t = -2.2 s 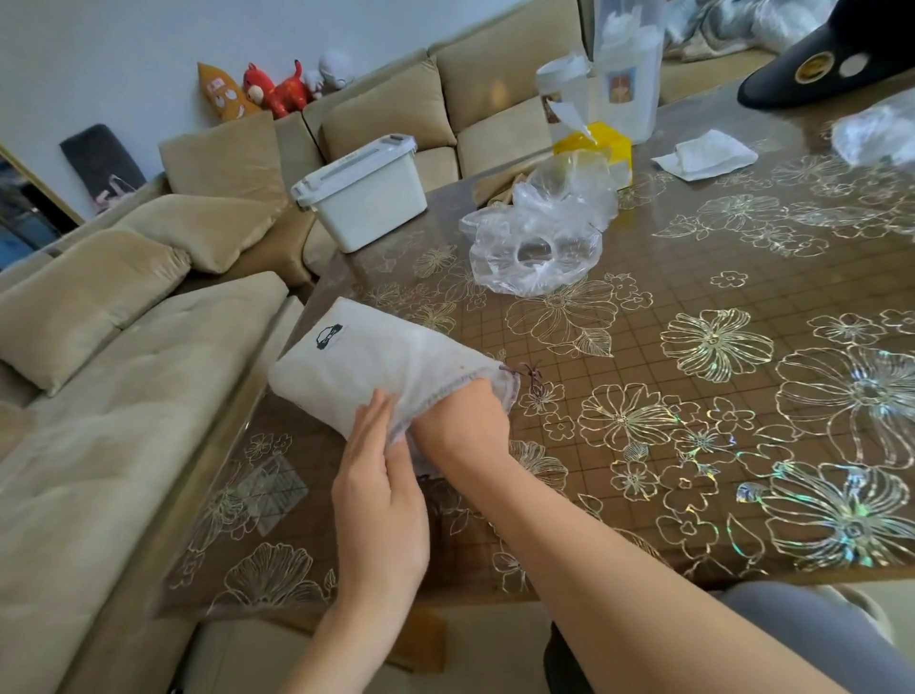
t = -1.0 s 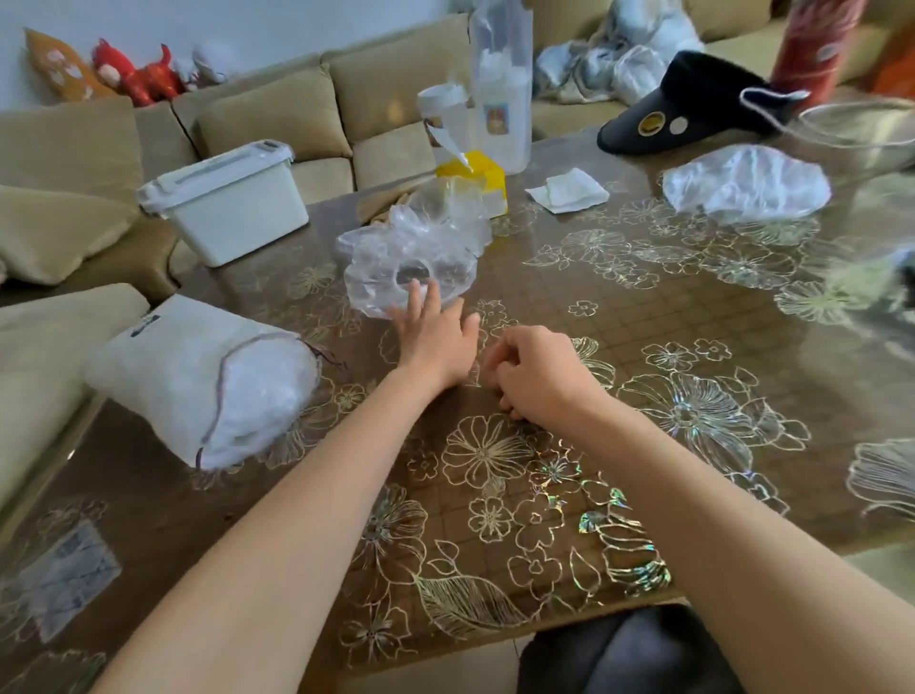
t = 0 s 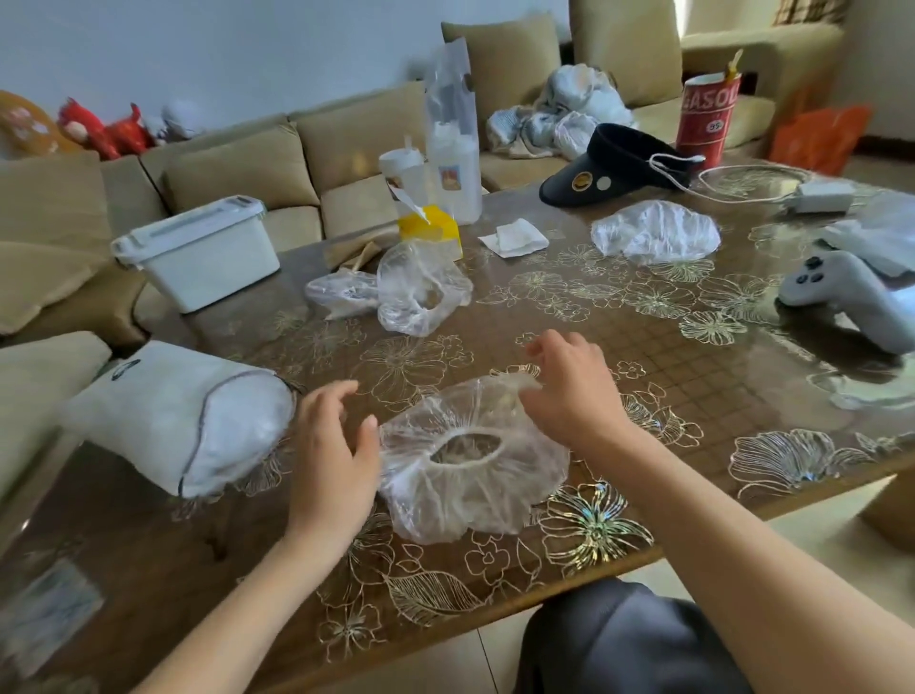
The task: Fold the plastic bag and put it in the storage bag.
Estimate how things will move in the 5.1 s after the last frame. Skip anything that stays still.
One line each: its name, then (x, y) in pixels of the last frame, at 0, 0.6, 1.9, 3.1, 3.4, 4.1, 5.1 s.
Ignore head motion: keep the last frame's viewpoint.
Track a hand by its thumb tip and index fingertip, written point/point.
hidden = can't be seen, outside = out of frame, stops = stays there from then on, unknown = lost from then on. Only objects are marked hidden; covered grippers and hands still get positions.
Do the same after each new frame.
clear elastic plastic bag: (469, 458) (461, 474) (440, 424) (445, 418) (454, 421) (469, 521) (499, 481)
left hand: (366, 412)/(357, 380) (454, 497)/(425, 409) (379, 414)/(379, 462) (441, 427)/(404, 391) (396, 426)/(387, 429) (426, 371)/(446, 343) (443, 378)/(491, 418)
right hand: (534, 380)/(528, 349) (477, 454)/(472, 391) (498, 381)/(539, 413) (463, 431)/(478, 376) (488, 386)/(504, 349) (415, 445)/(405, 426) (506, 410)/(468, 413)

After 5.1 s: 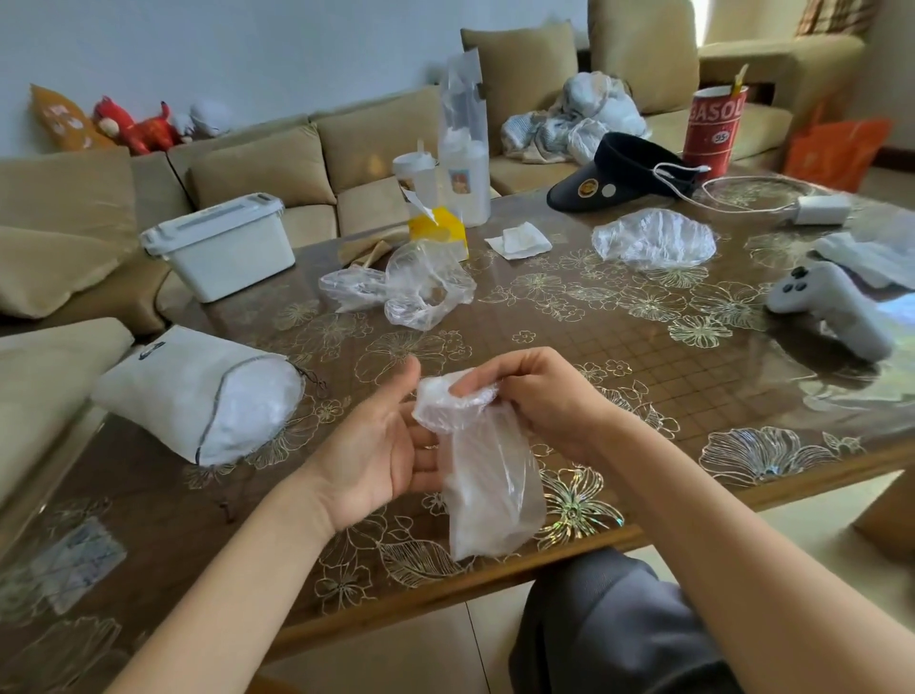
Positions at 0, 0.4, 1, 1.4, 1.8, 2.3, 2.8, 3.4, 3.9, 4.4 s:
clear elastic plastic bag: (483, 461) (453, 448) (453, 440) (439, 435) (434, 416) (439, 427) (408, 435) (348, 471) (294, 420) (258, 409)
left hand: (435, 365)/(480, 405) (444, 411)/(449, 397) (427, 412)/(441, 403) (447, 413)/(470, 401) (437, 418)/(439, 396) (422, 435)/(462, 428) (395, 441)/(398, 418) (339, 480)/(337, 448) (228, 422)/(195, 380) (222, 401)/(216, 367)
right hand: (494, 399)/(458, 398) (472, 345)/(441, 376) (457, 402)/(439, 399) (480, 415)/(440, 415) (438, 437)/(429, 414) (457, 430)/(455, 432) (481, 434)/(455, 437) (348, 463)/(354, 457) (297, 406)/(303, 406) (273, 413)/(275, 406)

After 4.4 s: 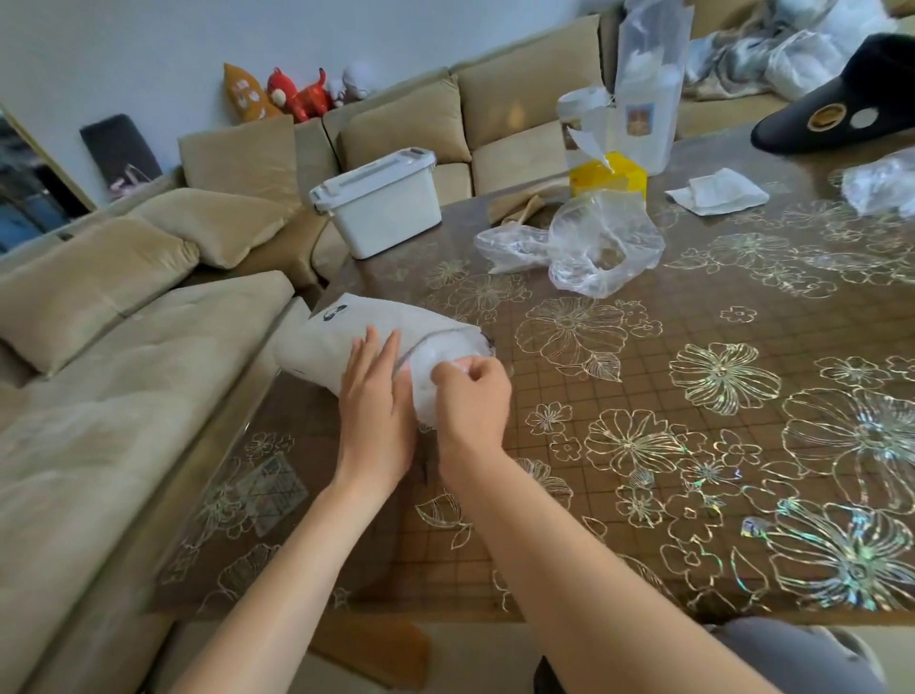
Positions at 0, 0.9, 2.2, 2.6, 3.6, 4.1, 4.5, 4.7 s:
clear elastic plastic bag: (603, 243) (603, 243) (658, 231) (646, 302) (649, 428) (621, 436) stops
left hand: (395, 359)/(389, 323) (416, 418)/(395, 361) (636, 249)/(640, 243) (590, 227)/(596, 206) (561, 349)/(593, 329) (599, 408)/(585, 358) (558, 406)/(553, 365) (589, 507)/(580, 446)
right hand: (446, 378)/(452, 371) (422, 340)/(383, 380) (743, 324)/(741, 306) (757, 259)/(654, 283) (753, 383)/(694, 360) (632, 421)/(638, 357) (722, 385)/(721, 332) (674, 476)/(663, 421)

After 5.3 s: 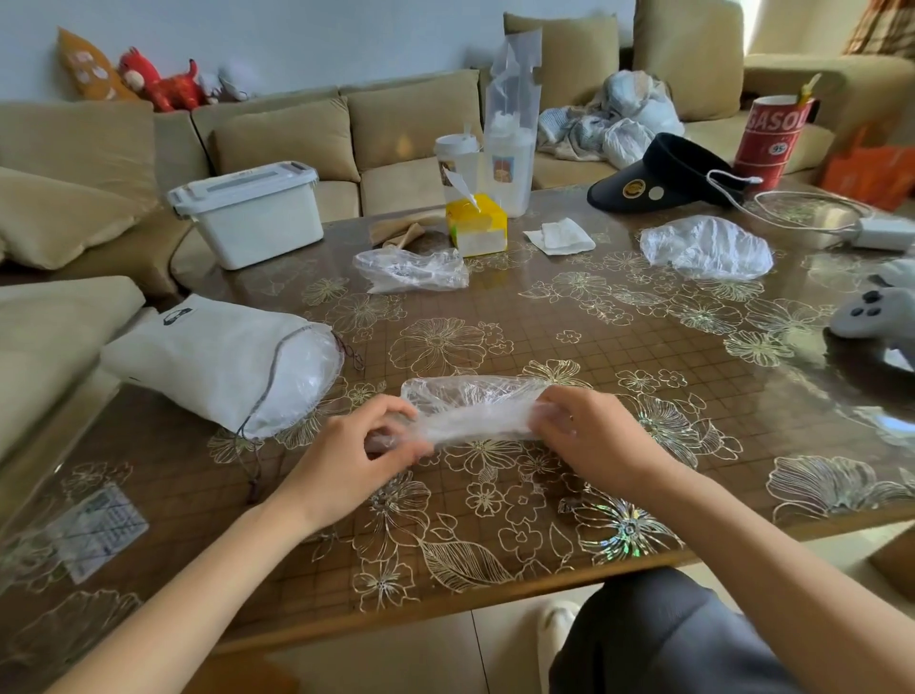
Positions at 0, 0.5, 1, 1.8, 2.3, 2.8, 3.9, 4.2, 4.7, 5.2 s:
clear elastic plastic bag: (472, 409) (473, 389) (475, 401) (435, 401) (421, 446) (418, 458) (399, 444) (391, 450) (396, 449) (382, 465)
left hand: (430, 445)/(423, 418) (394, 367)/(405, 395) (403, 371)/(380, 372) (414, 317)/(435, 279) (430, 351)/(412, 351) (397, 383)/(404, 381) (392, 405)/(390, 386) (381, 408)/(378, 392) (362, 405)/(408, 411) (383, 432)/(398, 407)
right hand: (535, 412)/(539, 427) (536, 359)/(556, 402) (558, 373)/(563, 370) (476, 312)/(472, 248) (391, 360)/(387, 364) (430, 377)/(404, 381) (401, 409)/(390, 389) (399, 428)/(368, 390) (403, 402)/(403, 401) (425, 430)/(394, 406)

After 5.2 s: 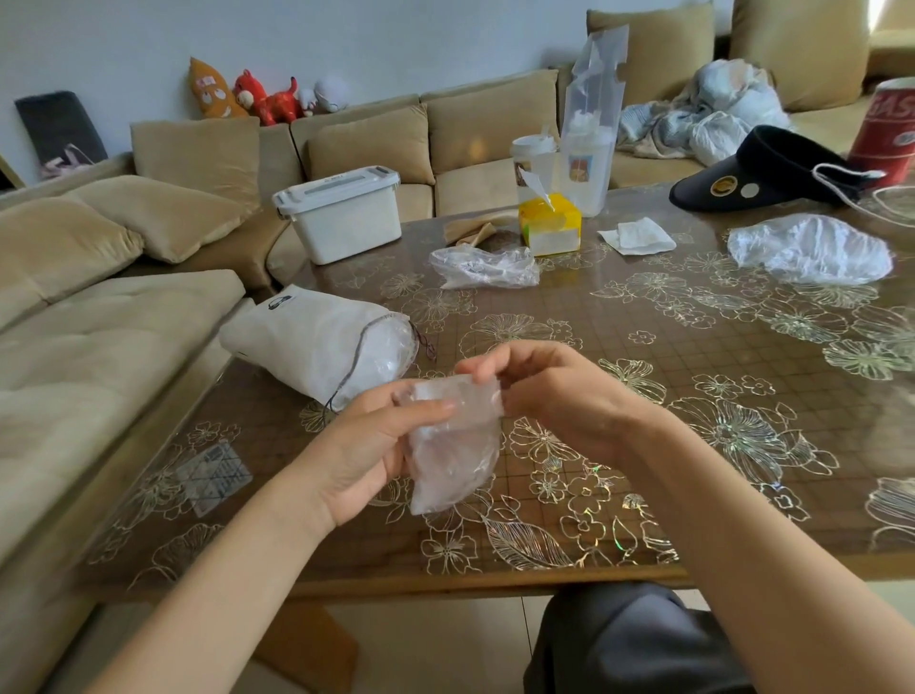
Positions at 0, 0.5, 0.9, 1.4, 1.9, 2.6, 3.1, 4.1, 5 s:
white drawstring storage bag: (320, 345) (320, 345) (320, 345) (320, 345) (320, 345) (316, 337) (333, 351) (340, 352) (324, 325)
clear elastic plastic bag: (455, 441) (463, 423) (454, 418) (427, 431) (383, 435) (430, 372) (401, 356) (417, 366) hidden
left hand: (458, 410)/(470, 391) (474, 411)/(455, 388) (461, 426)/(475, 408) (430, 425)/(444, 417) (366, 413)/(367, 396) (351, 354)/(334, 308) (374, 334)/(372, 299) (404, 395)/(390, 352) (486, 322)/(498, 320)
right hand: (496, 412)/(470, 386) (468, 416)/(459, 402) (473, 424)/(466, 412) (469, 431)/(429, 443) (357, 416)/(364, 401) (440, 372)/(441, 359) (387, 359)/(381, 358) (396, 381)/(390, 383) (519, 308)/(507, 294)

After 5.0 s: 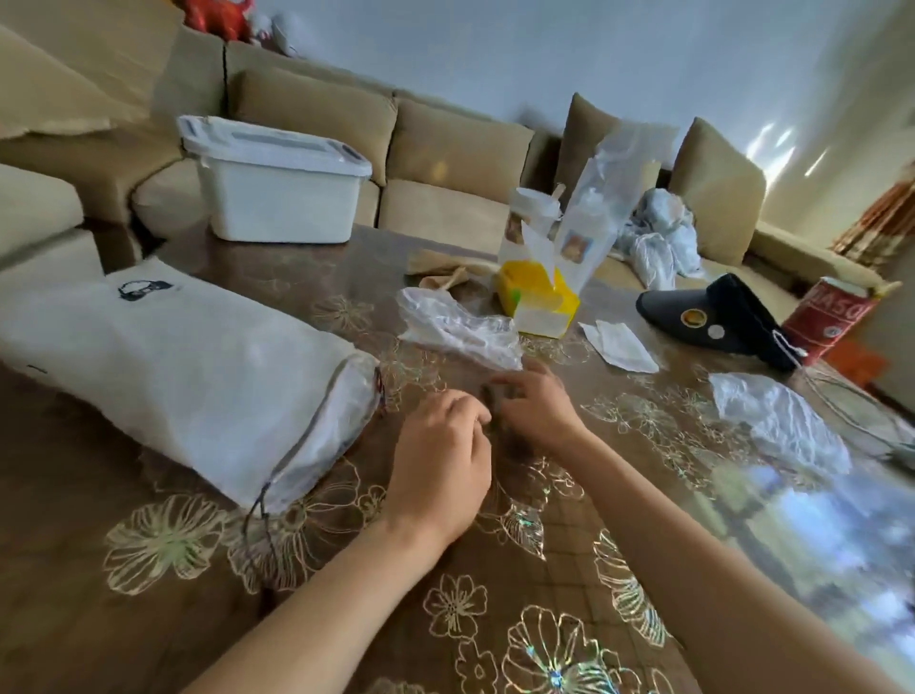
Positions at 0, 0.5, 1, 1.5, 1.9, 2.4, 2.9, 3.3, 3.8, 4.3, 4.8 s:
clear elastic plastic bag: (460, 329) (481, 375) (565, 513) (553, 539) (567, 549) (566, 518) (563, 535) (558, 567) (556, 541) (644, 556) (689, 523)
left hand: (476, 426)/(488, 424) (452, 347)/(469, 364) (576, 451)/(575, 474) (475, 411)/(445, 412) (561, 565)/(524, 444) (480, 382)/(513, 413) (439, 372)/(444, 357) (572, 542)/(541, 443) (513, 458)/(560, 450) (511, 537)/(617, 461) (618, 508)/(648, 475)
right hand: (501, 400)/(487, 374) (537, 424)/(517, 419) (589, 454)/(562, 485) (640, 503)/(643, 489) (599, 535)/(600, 479) (605, 550)/(596, 548) (637, 522)/(634, 504) (576, 542)/(573, 468) (569, 686)/(519, 622) (782, 623)/(788, 625) (876, 596)/(854, 607)

